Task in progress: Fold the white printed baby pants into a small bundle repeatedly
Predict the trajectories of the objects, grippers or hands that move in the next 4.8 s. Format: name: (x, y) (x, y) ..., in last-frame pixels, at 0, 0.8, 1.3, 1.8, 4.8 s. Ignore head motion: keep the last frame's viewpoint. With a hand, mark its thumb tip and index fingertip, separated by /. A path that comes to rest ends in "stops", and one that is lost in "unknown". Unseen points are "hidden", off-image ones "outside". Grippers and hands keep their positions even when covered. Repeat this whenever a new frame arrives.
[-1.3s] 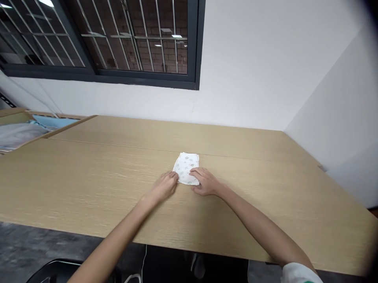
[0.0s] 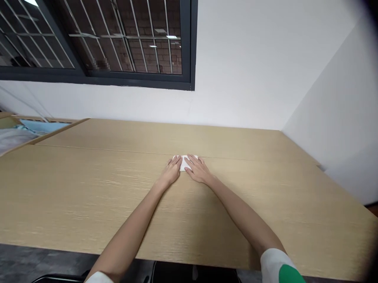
white printed baby pants: (185, 164) (184, 162) (187, 169) (186, 166) (271, 272)
left hand: (178, 167)/(183, 159) (183, 169)/(184, 163) (184, 168)/(183, 169) (182, 175)/(175, 175) (226, 221)/(217, 218)
right hand: (186, 168)/(184, 158) (190, 165)/(185, 162) (192, 157)/(198, 147) (182, 175)/(177, 168) (315, 244)/(324, 233)

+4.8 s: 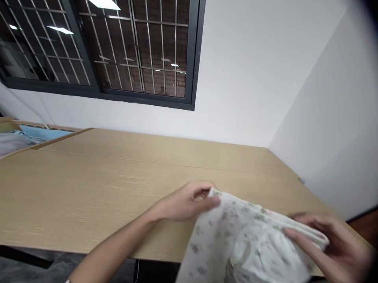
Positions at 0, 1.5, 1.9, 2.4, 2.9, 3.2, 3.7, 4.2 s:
white printed baby pants: (251, 240) (196, 197) (195, 197) (183, 202) (182, 199) (182, 197) stops
left hand: (220, 199)/(213, 202) (237, 243)/(223, 231) (223, 227)/(218, 230) (173, 222)/(172, 235) (161, 230)/(157, 240) (161, 233)/(166, 223) (166, 224)/(172, 218) (168, 234)/(176, 227)
right hand: (283, 225)/(288, 216) (208, 166)/(209, 165) (208, 164)/(208, 160) (185, 162)/(185, 158) (180, 171)/(181, 170) (178, 231)/(180, 222) (187, 222)/(182, 220) (191, 236)/(185, 232)

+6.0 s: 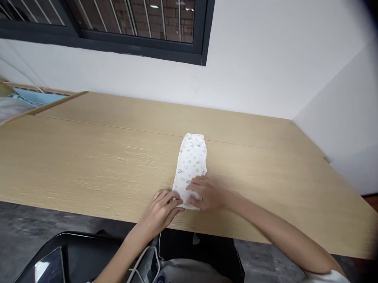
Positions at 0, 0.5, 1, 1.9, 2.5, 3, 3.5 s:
white printed baby pants: (191, 170) (191, 167) (191, 162) (193, 156) (191, 156) (193, 154) (195, 152)
left hand: (181, 207)/(184, 202) (182, 201)/(183, 202) (173, 187)/(172, 178) (197, 186)/(194, 171) (193, 157)/(186, 162) (187, 174)/(188, 164) unknown
right hand: (187, 199)/(188, 192) (195, 210)/(189, 207) (200, 153)/(194, 149) (185, 160)/(180, 153) (195, 168)/(195, 160) (203, 163)/(202, 166) (205, 155)/(204, 152)

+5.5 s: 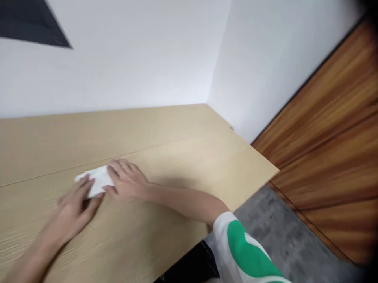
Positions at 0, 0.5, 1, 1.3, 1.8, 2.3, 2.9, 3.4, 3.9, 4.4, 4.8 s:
white printed baby pants: (97, 180) (99, 181) (99, 181) (98, 182) (99, 181) (100, 180) (104, 178) (103, 178) (99, 187) (105, 193) (94, 190)
left hand: (96, 197)/(95, 178) (99, 197)/(96, 182) (100, 199)/(96, 182) (100, 199)/(96, 182) (97, 199)/(95, 182) (94, 197)/(93, 182) (98, 197)/(97, 181) (98, 192)/(102, 183) (65, 194)/(82, 191) (77, 203)/(82, 197) (116, 217)/(120, 202)
right hand: (114, 187)/(120, 169) (104, 189)/(106, 169) (104, 189)/(105, 170) (105, 188)/(106, 170) (107, 187)/(109, 169) (110, 191)/(113, 168) (111, 192)/(111, 171) (125, 184)/(114, 176) (113, 163)/(110, 165) (100, 176)/(105, 171) (81, 221)/(62, 219)

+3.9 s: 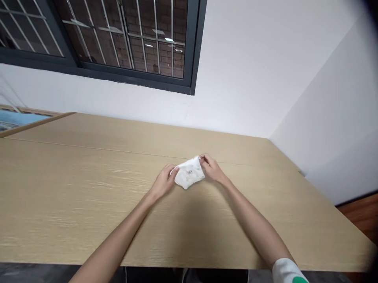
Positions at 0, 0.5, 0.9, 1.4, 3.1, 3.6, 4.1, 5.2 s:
white printed baby pants: (189, 172) (186, 178) (185, 173) (185, 174) outside outside (269, 275) (194, 190)
left hand: (178, 168)/(180, 171) (174, 176)/(175, 174) (188, 197)/(190, 189) (189, 188)/(185, 188) outside outside (229, 241)/(231, 235) (184, 163)/(182, 159)
right hand: (200, 161)/(197, 161) (187, 166)/(188, 164) (179, 187)/(170, 181) (188, 168)/(185, 160) unknown

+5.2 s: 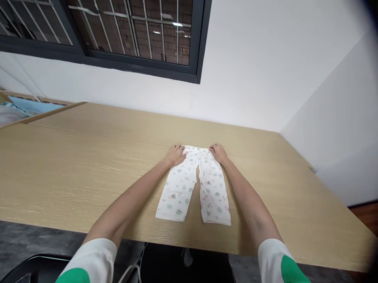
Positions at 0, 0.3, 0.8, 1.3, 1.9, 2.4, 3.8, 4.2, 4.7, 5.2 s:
white printed baby pants: (196, 181) (196, 180) (193, 179) (181, 183) (182, 177) (180, 182) (183, 181) (182, 174) (185, 169) (186, 168)
left hand: (185, 154)/(184, 150) (210, 174)/(206, 170) (227, 217)/(218, 221) (168, 210)/(163, 226) (173, 227)/(179, 213) (172, 231)/(180, 214) (167, 217)/(170, 216) (157, 199)/(161, 191) (188, 194)/(185, 180) (188, 195)/(184, 182)
right hand: (210, 149)/(209, 150) (214, 146)/(213, 149) (213, 148)/(213, 147) (187, 141)/(188, 137) (155, 201)/(145, 186) (171, 167)/(171, 156) (184, 224)/(182, 226) (193, 178)/(189, 180) (188, 158)/(185, 152) (176, 174)/(172, 165)

